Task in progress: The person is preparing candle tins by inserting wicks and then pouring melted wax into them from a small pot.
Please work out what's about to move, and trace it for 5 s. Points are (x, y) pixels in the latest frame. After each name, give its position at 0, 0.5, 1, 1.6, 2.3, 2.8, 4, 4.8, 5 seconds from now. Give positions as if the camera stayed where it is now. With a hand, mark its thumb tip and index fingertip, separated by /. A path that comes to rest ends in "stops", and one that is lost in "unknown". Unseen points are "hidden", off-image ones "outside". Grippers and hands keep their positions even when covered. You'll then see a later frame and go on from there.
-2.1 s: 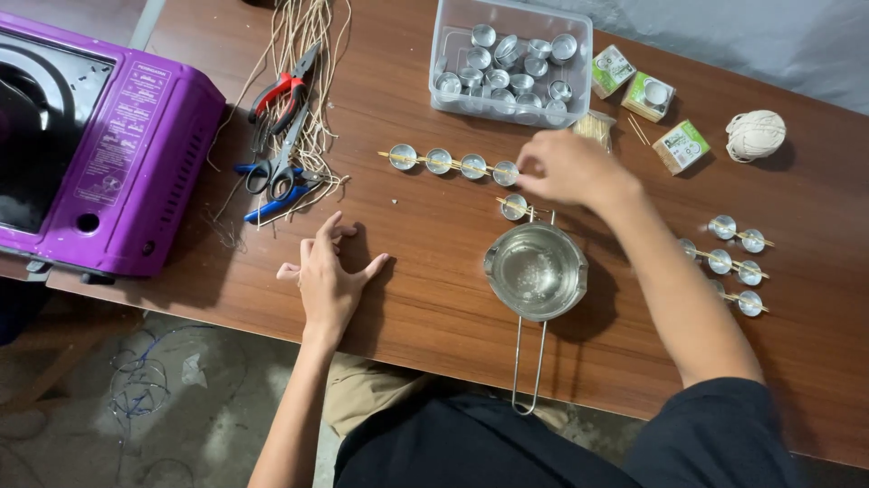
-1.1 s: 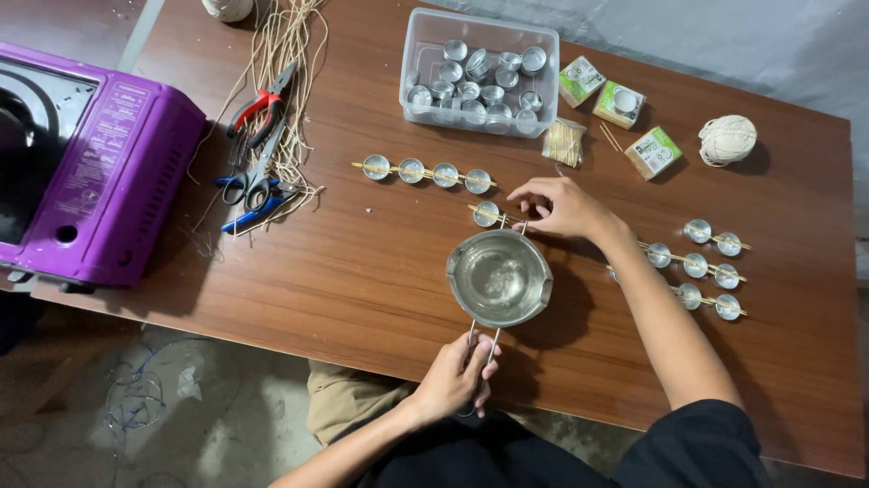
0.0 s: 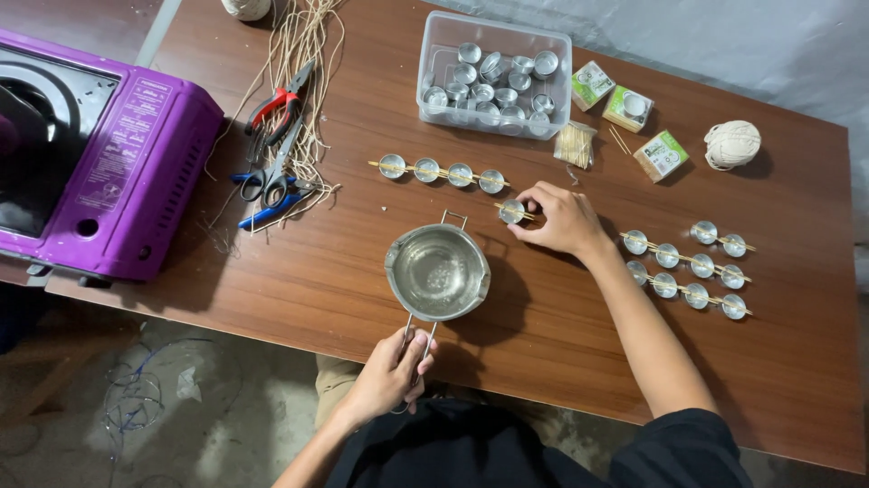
small steel pouring pot with wire handle: (437, 272) (436, 271) (436, 270) (435, 269) (444, 265) (461, 261) (466, 259) (460, 263) (459, 267)
candle tin with wick and toothpicks: (512, 211) (531, 190) (522, 180) stops
candle tin with wick and toothpicks: (705, 232) (705, 232) (705, 232) (705, 232) (705, 232) (705, 232) (709, 229) (627, 206) (601, 209)
left hand: (425, 334)/(435, 349) (424, 333)/(434, 348) (423, 333)/(435, 346) (424, 333)/(436, 346) (436, 334)/(439, 343) (449, 331)/(451, 340) (439, 337)/(449, 328) (443, 339)/(455, 335) (455, 339)/(464, 346)
right hand: (513, 226)/(520, 206) (532, 204)/(540, 187) (523, 195)/(530, 176) (521, 198)/(527, 178) (567, 215)/(581, 188) (742, 264)/(754, 246) (701, 243)/(709, 219) (618, 224)/(624, 196) (595, 227)/(599, 202)

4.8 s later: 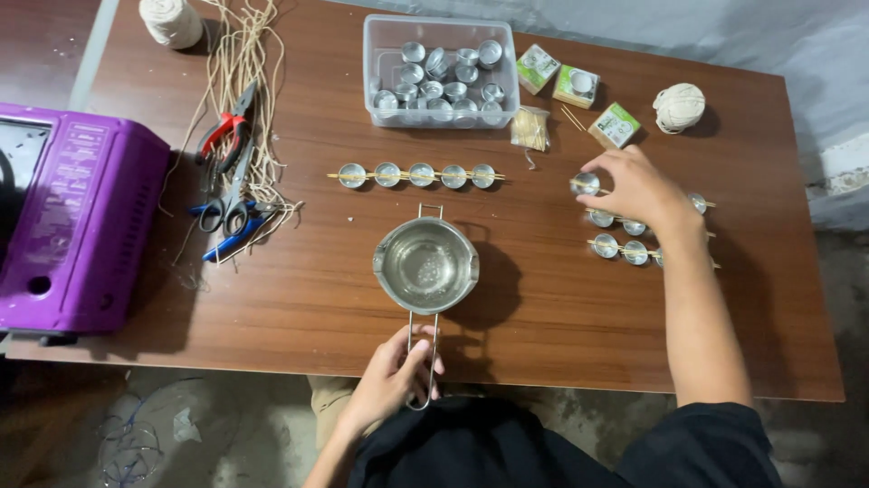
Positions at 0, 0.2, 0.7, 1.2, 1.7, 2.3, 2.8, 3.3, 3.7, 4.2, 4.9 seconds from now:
small steel pouring pot with wire handle: (426, 266) (425, 270) (438, 276) (426, 276) (426, 276) (426, 276) (426, 276) (429, 284) (449, 279) (489, 268) (499, 257)
candle tin with wick and toothpicks: (585, 184) (561, 191) (549, 199) (466, 192) (364, 219) (343, 251) (344, 250) (357, 259) (367, 258) (404, 261) (413, 261)
left hand: (425, 342)/(437, 336) (436, 340)/(447, 346) (452, 349)/(454, 348) (323, 306)/(313, 293) (298, 289)/(284, 287) (339, 287)/(304, 237) (351, 274)/(325, 219) (361, 282)/(345, 219) (370, 283)/(352, 211) (399, 285)/(399, 208) (401, 287)/(381, 211)
right hand: (579, 202)/(582, 175) (557, 209)/(558, 183) (543, 219)/(547, 188) (466, 217)/(466, 181) (368, 239)/(363, 209) (354, 295)/(361, 263) (469, 331)/(461, 338) (449, 336)/(451, 336) (461, 332)/(482, 332) (490, 325)/(510, 326) (497, 315)/(517, 318)

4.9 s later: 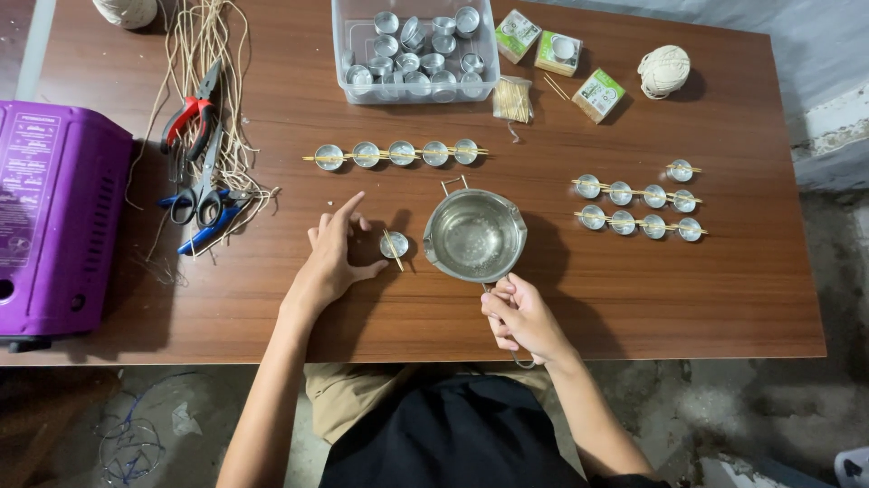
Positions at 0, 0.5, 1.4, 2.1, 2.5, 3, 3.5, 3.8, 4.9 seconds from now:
small steel pouring pot with wire handle: (475, 236) (473, 234) (456, 229) stops
left hand: (383, 271)/(357, 194) (386, 270)/(357, 202) (394, 271)/(375, 201) stops
right hand: (481, 294)/(501, 296) (483, 292)/(501, 293) (476, 283)/(493, 283) stops

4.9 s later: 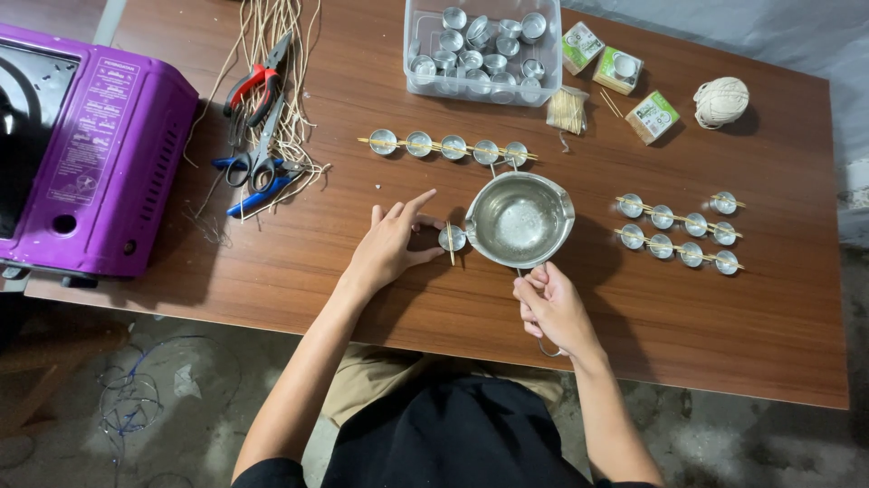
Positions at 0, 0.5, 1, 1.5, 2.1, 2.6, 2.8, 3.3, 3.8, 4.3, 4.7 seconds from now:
small steel pouring pot with wire handle: (520, 220) (524, 222) (546, 232) (549, 236) stops
candle tin with wick and toothpicks: (452, 239) (452, 239) (451, 239) (442, 227) (402, 200) (381, 187) (377, 183) stops
left hand: (441, 258)/(433, 190) (435, 264)/(431, 187) (435, 253)/(480, 183) (437, 247)/(454, 168) (404, 224)/(390, 143) (385, 206)/(358, 128) (380, 204)/(352, 126) (382, 198)/(352, 118) (380, 200)/(348, 118) (364, 217)/(327, 133) (404, 252)/(390, 208)
right hand: (517, 281)/(533, 282) (521, 281)/(538, 284) (543, 291)/(560, 296) (546, 293)/(564, 298) (545, 294)/(563, 298) (545, 295)/(563, 298) (544, 294)/(563, 298) (543, 296)/(562, 299) (542, 297)/(559, 302) (579, 300)/(573, 302) (763, 213)/(760, 187)

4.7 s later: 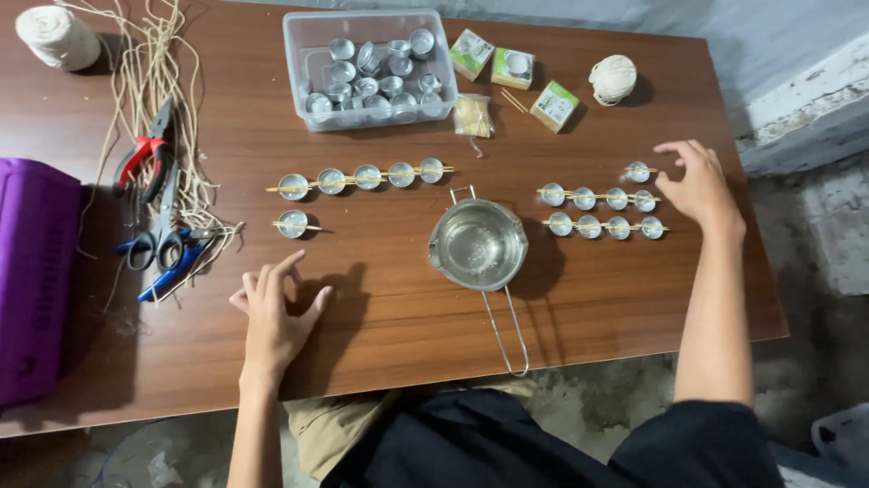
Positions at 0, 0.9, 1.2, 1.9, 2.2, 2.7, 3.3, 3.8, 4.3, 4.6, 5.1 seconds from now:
small steel pouring pot with wire handle: (478, 245) (478, 245) (478, 245) (478, 245) (478, 245) (478, 245) (470, 246) (471, 245) (470, 245) (470, 246) (460, 247)
candle tin with wick and toothpicks: (638, 172) (632, 150) (557, 121) (368, 239) (367, 276) stops
left hand: (330, 295)/(303, 254) (319, 288)/(294, 254) (315, 287)/(291, 253) (307, 289)/(282, 253) (320, 307)/(298, 253) (368, 317)/(353, 258) (373, 312)/(363, 266) (361, 310)/(362, 258) (364, 322)/(355, 229) (382, 313)/(360, 246) (378, 306)/(363, 253)
right hand: (663, 176)/(656, 153) (627, 161)/(633, 143) (550, 138)/(562, 113) (372, 257)/(375, 223) (374, 296)/(374, 260) (440, 257)/(444, 239) (483, 302)/(474, 306) (472, 308)/(469, 308) (468, 308)/(464, 312) (458, 311)/(461, 321) (457, 313)/(461, 311)

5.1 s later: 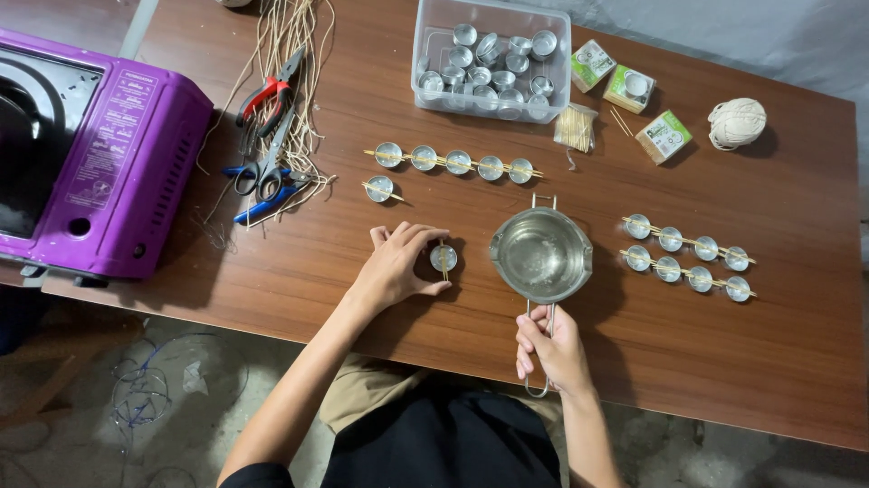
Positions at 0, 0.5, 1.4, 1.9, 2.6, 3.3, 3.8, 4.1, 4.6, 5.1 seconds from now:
small steel pouring pot with wire handle: (540, 255) (521, 251) (512, 245) (512, 245) (512, 246) (528, 252) (545, 253) stops
left hand: (447, 289)/(447, 235) (444, 289)/(446, 235) (444, 289)/(444, 234) (444, 290)/(444, 234) (443, 290)/(443, 234) (426, 289)/(442, 231) (389, 272)/(382, 230) (363, 265)/(352, 243) stops
right hand: (521, 318)/(524, 318) (505, 316)/(511, 316) (498, 314)/(503, 315) (498, 315)/(505, 315) (498, 316)/(505, 316) (520, 316)/(525, 317) (559, 311)/(566, 315) (475, 286)/(490, 267) (434, 276)/(468, 248) (446, 263)/(463, 234)

